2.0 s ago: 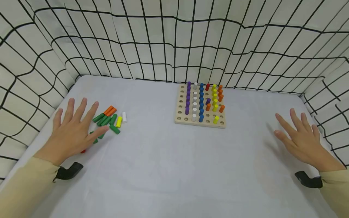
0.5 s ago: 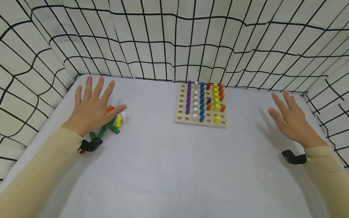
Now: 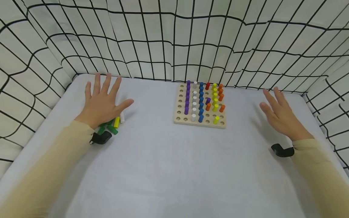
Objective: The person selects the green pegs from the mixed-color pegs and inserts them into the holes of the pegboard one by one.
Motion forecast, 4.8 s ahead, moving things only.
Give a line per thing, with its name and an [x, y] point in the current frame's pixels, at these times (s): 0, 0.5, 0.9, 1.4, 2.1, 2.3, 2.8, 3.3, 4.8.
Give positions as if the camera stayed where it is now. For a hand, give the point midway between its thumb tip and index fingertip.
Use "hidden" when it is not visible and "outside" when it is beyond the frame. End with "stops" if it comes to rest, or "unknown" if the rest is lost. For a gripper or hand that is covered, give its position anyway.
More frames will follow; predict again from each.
left hand: [120, 89] [139, 82] [147, 78] [164, 88] [171, 100] [172, 107] [171, 109] [172, 109] [173, 115]
right hand: [255, 97] [248, 89] [239, 86] [229, 91] [219, 102] [217, 108] [216, 113] [216, 113] [216, 120]

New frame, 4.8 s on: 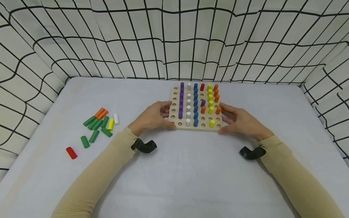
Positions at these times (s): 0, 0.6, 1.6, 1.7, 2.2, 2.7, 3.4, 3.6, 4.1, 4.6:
wooden pegboard with colored pegs: [195, 108] [195, 109] [196, 114] [195, 115] [196, 123] [196, 127] [195, 132] stops
left hand: [167, 114] [167, 114] [166, 120] [166, 122] [165, 129] [165, 135] [162, 140] stops
right hand: [211, 117] [211, 116] [211, 123] [211, 124] [212, 132] [213, 137] [213, 143] [213, 144] [211, 141] [208, 141]

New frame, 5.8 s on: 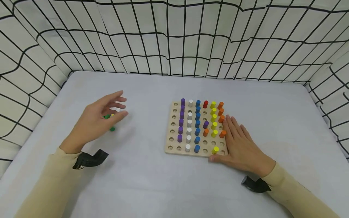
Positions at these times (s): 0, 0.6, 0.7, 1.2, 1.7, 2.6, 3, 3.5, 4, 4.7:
green peg: [91, 115] [91, 115] [91, 115] [91, 115] [91, 115] [92, 113] [91, 112] [89, 109] [90, 107] [105, 105]
left hand: [120, 103] [88, 96] [87, 97] [83, 104] [83, 105] [88, 112] [86, 110] [86, 106] [87, 104] [101, 101]

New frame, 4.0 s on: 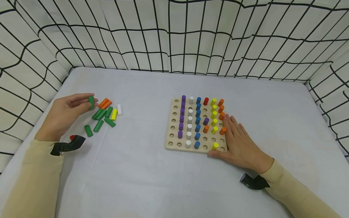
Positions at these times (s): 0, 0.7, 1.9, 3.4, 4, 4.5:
green peg: [92, 102] [106, 100] [140, 102] [168, 96] [174, 95] [176, 97]
left hand: [88, 100] [102, 97] [137, 99] [164, 93] [170, 92] [172, 95]

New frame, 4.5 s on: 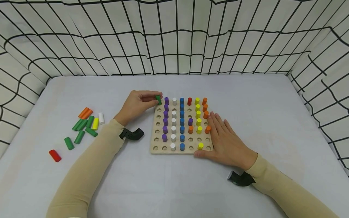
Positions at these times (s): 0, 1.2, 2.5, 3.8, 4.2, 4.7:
left hand: [154, 98] [148, 99] [118, 104] [71, 106] [65, 110] [69, 115]

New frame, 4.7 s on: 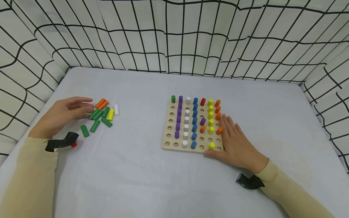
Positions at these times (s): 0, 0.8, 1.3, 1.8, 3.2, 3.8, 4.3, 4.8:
green peg: [94, 114] [95, 113] [93, 113] [89, 110] [106, 108] [121, 106] [132, 107] [141, 106]
left hand: [87, 105] [93, 109] [92, 109] [88, 106] [104, 104] [117, 102] [129, 103] [138, 102]

